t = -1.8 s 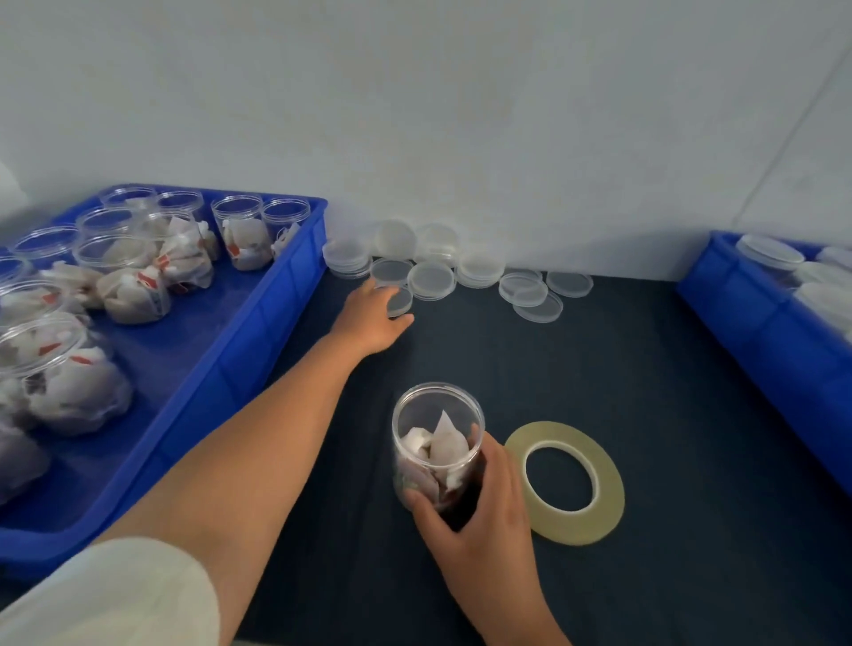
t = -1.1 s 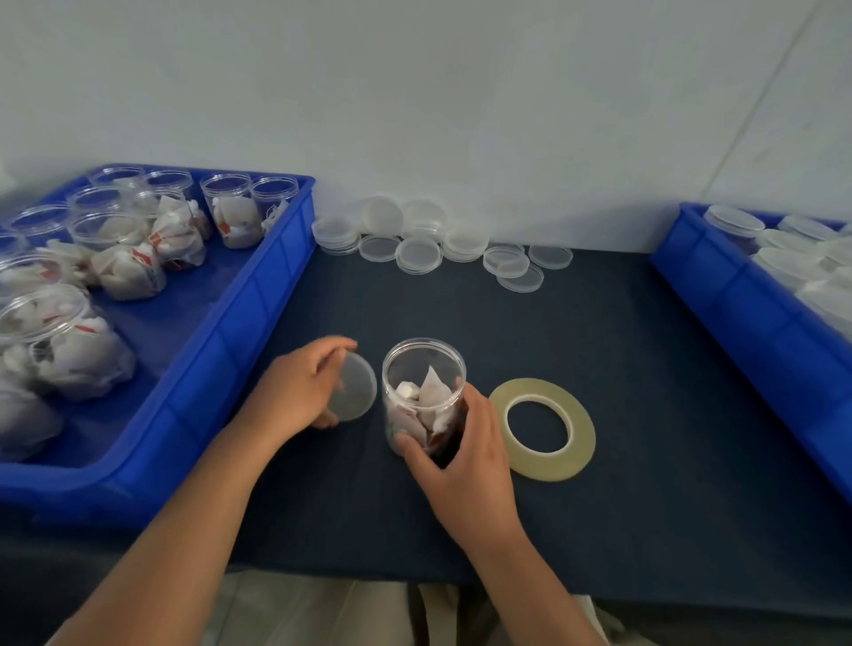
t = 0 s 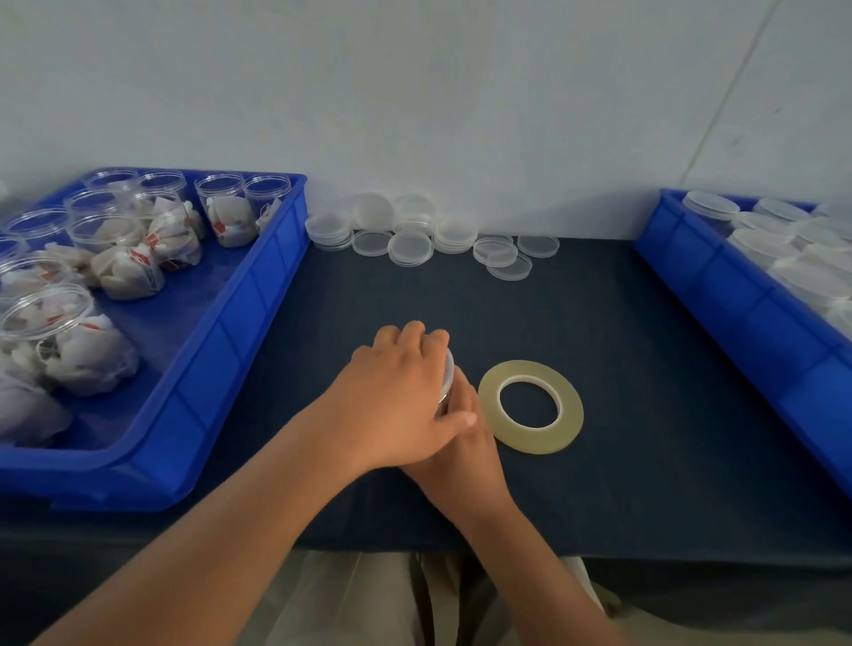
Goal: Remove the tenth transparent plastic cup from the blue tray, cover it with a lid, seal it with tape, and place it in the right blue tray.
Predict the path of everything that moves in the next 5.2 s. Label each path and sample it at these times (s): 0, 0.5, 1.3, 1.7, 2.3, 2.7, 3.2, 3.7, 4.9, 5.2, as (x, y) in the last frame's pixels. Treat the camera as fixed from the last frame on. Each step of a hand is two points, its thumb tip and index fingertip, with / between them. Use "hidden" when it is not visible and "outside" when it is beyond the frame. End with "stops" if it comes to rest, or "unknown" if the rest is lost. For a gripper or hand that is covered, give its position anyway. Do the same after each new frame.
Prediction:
clear plastic cup of tea bags: hidden hidden hidden (434, 406) (427, 400) (414, 410) (424, 396) (414, 386) stops
translucent round lid: (437, 372) (439, 386) (446, 386) (430, 384) (427, 381) (416, 378) (423, 363) (414, 360) stops
yellowish tape roll: (530, 406) (530, 406) (530, 406) (530, 406) (530, 406) (529, 404) (515, 404) (507, 409) (495, 448) (489, 398)
left hand: (474, 407)/(448, 330) (491, 391)/(467, 391) (474, 389)/(463, 373) (475, 397)/(440, 337) (468, 409)/(442, 344) (451, 420)/(394, 336) (473, 412)/(446, 352) (462, 407)/(460, 402) (469, 414)/(463, 414) (437, 393)/(440, 393)
right hand: (383, 427)/(416, 371) (394, 417)/(413, 385) (389, 434)/(414, 383) (390, 432)/(412, 384) (378, 440)/(418, 366) (497, 434)/(516, 404) (515, 445)/(523, 443) (480, 443)/(506, 447) (476, 447)/(472, 411) (483, 422)/(461, 431)

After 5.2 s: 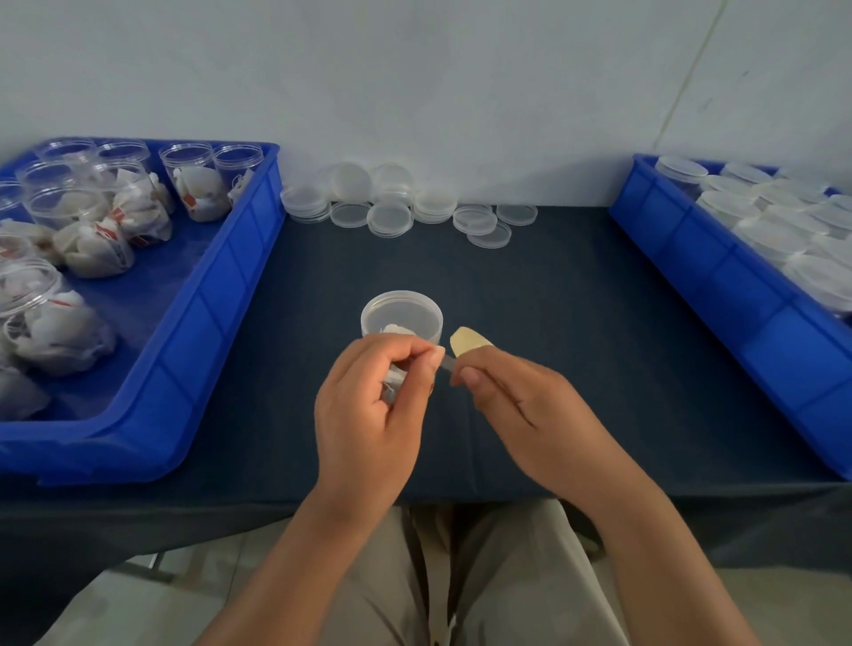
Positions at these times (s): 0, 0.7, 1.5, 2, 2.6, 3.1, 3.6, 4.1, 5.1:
clear plastic cup of tea bags: (402, 344) (407, 367) (402, 369) (389, 379) (396, 365) (392, 372) (390, 377) (384, 366) (379, 364)
yellowish tape roll: (475, 350) hidden hidden (468, 355) (459, 361) (475, 355) (463, 355) (447, 348) (445, 355)
left hand: (426, 347)/(429, 348) (414, 322)/(391, 269) (411, 326)/(404, 296) (384, 319)/(403, 298) (419, 335)/(388, 304) (391, 311)/(405, 321) (367, 309)/(379, 309) (379, 297)/(393, 319) (394, 308)/(382, 292)
right hand: (471, 372)/(450, 383) (457, 344)/(455, 375) (453, 350)/(438, 355) (447, 350)/(438, 314) (432, 348)/(432, 321) (463, 355)/(457, 327) (436, 340)/(429, 316) (438, 361)/(429, 319) (431, 361)/(424, 323)

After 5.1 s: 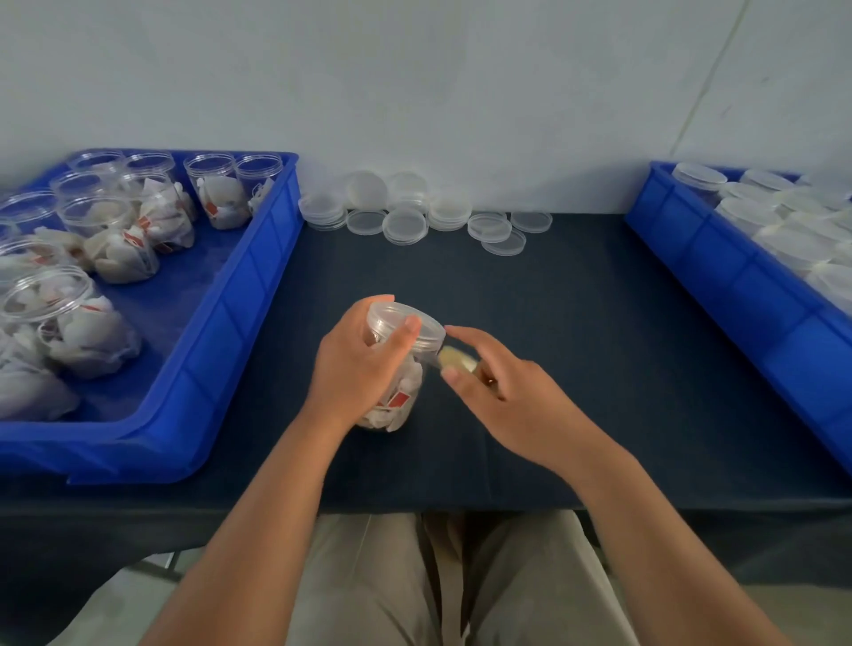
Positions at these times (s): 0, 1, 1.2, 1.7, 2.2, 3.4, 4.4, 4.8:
clear plastic cup of tea bags: (397, 372) (406, 384) (404, 386) (412, 394) (414, 381) (420, 399) (776, 268) outside
translucent round lid: (406, 326) (417, 338) (417, 337) (418, 343) (426, 337) (422, 343) (847, 222) outside
yellowish tape roll: (463, 364) (469, 373) (479, 363) (518, 379) (553, 393) (516, 372) stops
left hand: (412, 317)/(400, 300) (439, 336)/(408, 300) (414, 319)/(413, 294) (450, 363)/(411, 327) (461, 354)/(414, 315) (416, 335)/(415, 336) (378, 331)/(405, 314) (405, 360)/(421, 355)
right hand: (448, 369)/(442, 331) (457, 378)/(460, 332) (472, 369)/(459, 355) (463, 356)/(453, 365) (479, 355)/(465, 349) (455, 338)/(437, 317) (682, 274)/(747, 206) outside

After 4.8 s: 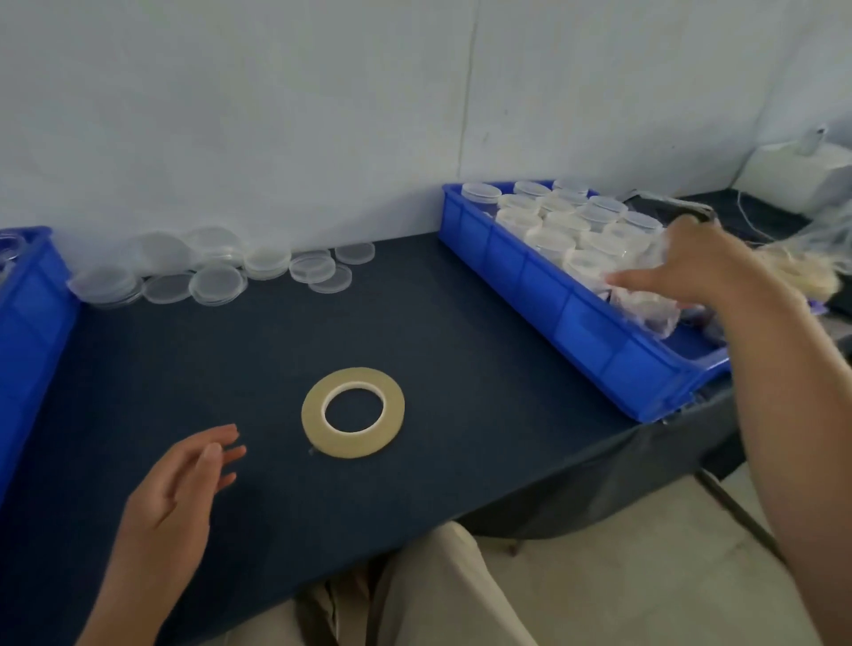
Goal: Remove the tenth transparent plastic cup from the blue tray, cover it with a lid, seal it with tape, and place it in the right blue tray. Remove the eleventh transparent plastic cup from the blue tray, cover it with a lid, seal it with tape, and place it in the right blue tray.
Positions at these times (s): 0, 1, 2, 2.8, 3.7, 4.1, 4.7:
clear plastic cup of tea bags: (652, 293) (620, 312) hidden hidden hidden hidden hidden
translucent round lid: (670, 256) (625, 294) hidden hidden hidden hidden hidden
clear plastic cup of tea bags: hidden hidden outside outside (211, 445) hidden hidden
left hand: (200, 449)/(231, 432) (180, 457)/(218, 463) outside outside (189, 324)/(193, 307) unknown
right hand: (603, 282)/(672, 258) (468, 253)/(461, 250) (210, 512)/(240, 538) (219, 507)/(241, 536) (184, 523)/(223, 405) unknown

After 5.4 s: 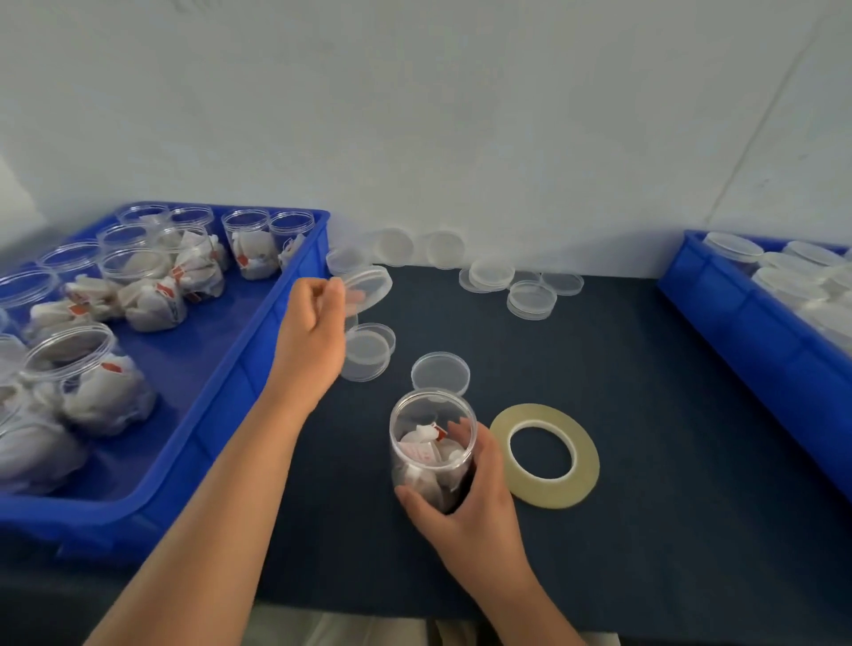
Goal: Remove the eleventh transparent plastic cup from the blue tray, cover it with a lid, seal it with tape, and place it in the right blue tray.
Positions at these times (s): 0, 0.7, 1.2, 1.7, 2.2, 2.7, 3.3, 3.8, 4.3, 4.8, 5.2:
clear plastic cup of tea bags: (433, 453) (430, 464) (439, 474) (447, 483) (440, 481) (432, 478) (452, 465) (454, 470) (430, 486) (435, 471) (436, 476)
translucent round lid: (362, 289) (433, 422) (440, 443) (449, 468) (492, 469) (432, 459) (449, 446) (455, 449) (433, 452) (437, 438) (435, 444)
left hand: (334, 278)/(343, 292) (439, 367)/(421, 388) (498, 504)/(466, 424) (493, 486)/(485, 483) (528, 462)/(497, 446) (487, 487)/(453, 386) (503, 465)/(474, 398) (500, 471)/(461, 406) (484, 497)/(421, 396) (475, 485)/(430, 373) (526, 500)/(516, 464)
right hand: (397, 497)/(445, 426) (391, 498)/(442, 420) (397, 489)/(415, 461) (402, 513)/(420, 451) (412, 504)/(422, 463) (391, 503)/(424, 437) (394, 500)/(432, 442) (408, 487)/(455, 426) (492, 469)/(504, 425) (530, 487)/(547, 496) (572, 506)/(538, 514)

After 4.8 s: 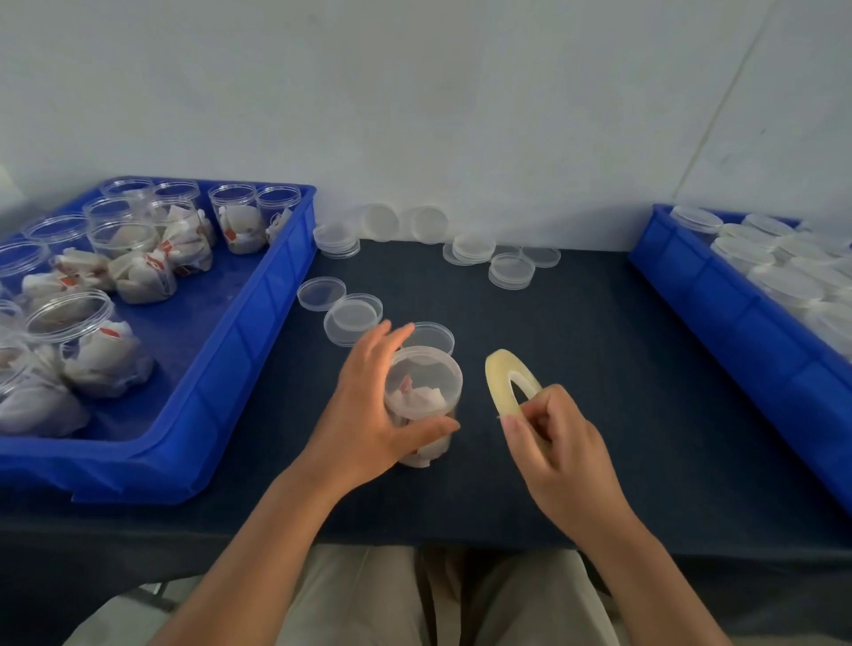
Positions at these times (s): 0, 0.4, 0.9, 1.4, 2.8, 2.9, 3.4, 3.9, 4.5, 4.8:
yellowish tape roll: (516, 397) (512, 403) (489, 448) (502, 414) (486, 432) (484, 415) (481, 399) (483, 415) (480, 402) (486, 407)
clear plastic cup of tea bags: (421, 408) (421, 402) (421, 402) (418, 410) (408, 420) (407, 421) (417, 430) (416, 424) (407, 429) (419, 426)
left hand: (456, 419)/(415, 327) (498, 422)/(490, 394) (472, 420)/(473, 411) (452, 428)/(378, 348) (413, 379)/(414, 355) (411, 374)/(415, 353) (403, 367)/(422, 358) (430, 371)/(413, 340) (402, 357)/(440, 376) (422, 363)/(427, 358)
right hand: (503, 419)/(519, 429) (534, 415)/(509, 436) (501, 455)/(475, 422) (490, 417)/(485, 439) (479, 402)/(454, 399) (483, 399)/(463, 394) (461, 388)/(448, 360) (452, 413)/(458, 361) (461, 399)/(441, 364) (463, 401)/(455, 370)

